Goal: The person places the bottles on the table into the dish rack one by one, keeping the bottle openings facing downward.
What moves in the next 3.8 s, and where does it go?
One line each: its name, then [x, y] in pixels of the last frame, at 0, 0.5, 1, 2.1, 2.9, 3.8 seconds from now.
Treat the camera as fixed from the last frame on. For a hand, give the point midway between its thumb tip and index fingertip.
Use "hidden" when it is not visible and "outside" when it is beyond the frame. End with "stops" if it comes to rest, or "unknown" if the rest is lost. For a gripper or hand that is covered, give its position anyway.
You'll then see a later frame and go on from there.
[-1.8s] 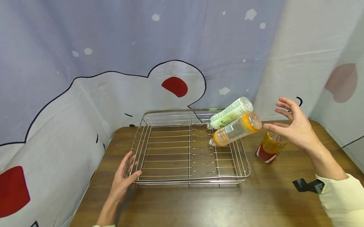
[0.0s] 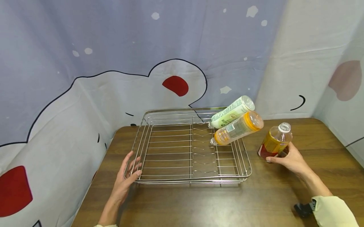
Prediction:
bottle with yellow and red label: [275, 143] [276, 143] [281, 142] [304, 130] [299, 125] [272, 133]
left hand: [135, 161] [136, 161] [135, 160] [135, 160] [122, 154] [139, 143]
right hand: [268, 148] [268, 149] [272, 149] [294, 138] [290, 135] [272, 137]

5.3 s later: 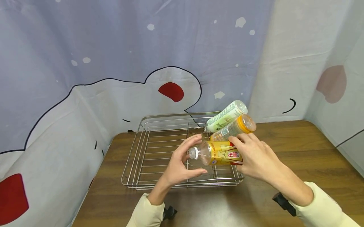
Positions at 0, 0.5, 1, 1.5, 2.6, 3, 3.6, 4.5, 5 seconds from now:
bottle with yellow and red label: [222, 153] [219, 157] [218, 156] [215, 155] [222, 158] [222, 158] [232, 153] [246, 154] [250, 154]
left hand: [202, 154] [205, 158] [202, 158] [196, 157] [198, 160] [198, 160] [184, 150] [139, 146] [120, 152]
right hand: [230, 152] [227, 156] [228, 153] [240, 153] [239, 156] [238, 156] [248, 152] [262, 153] [264, 151]

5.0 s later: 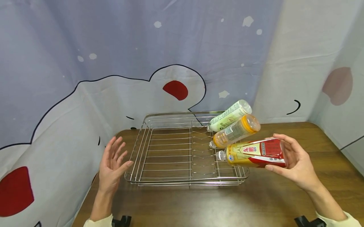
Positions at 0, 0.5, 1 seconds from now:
left hand: [124, 148] [131, 156] [136, 160]
right hand: [268, 151] [262, 153] [258, 153]

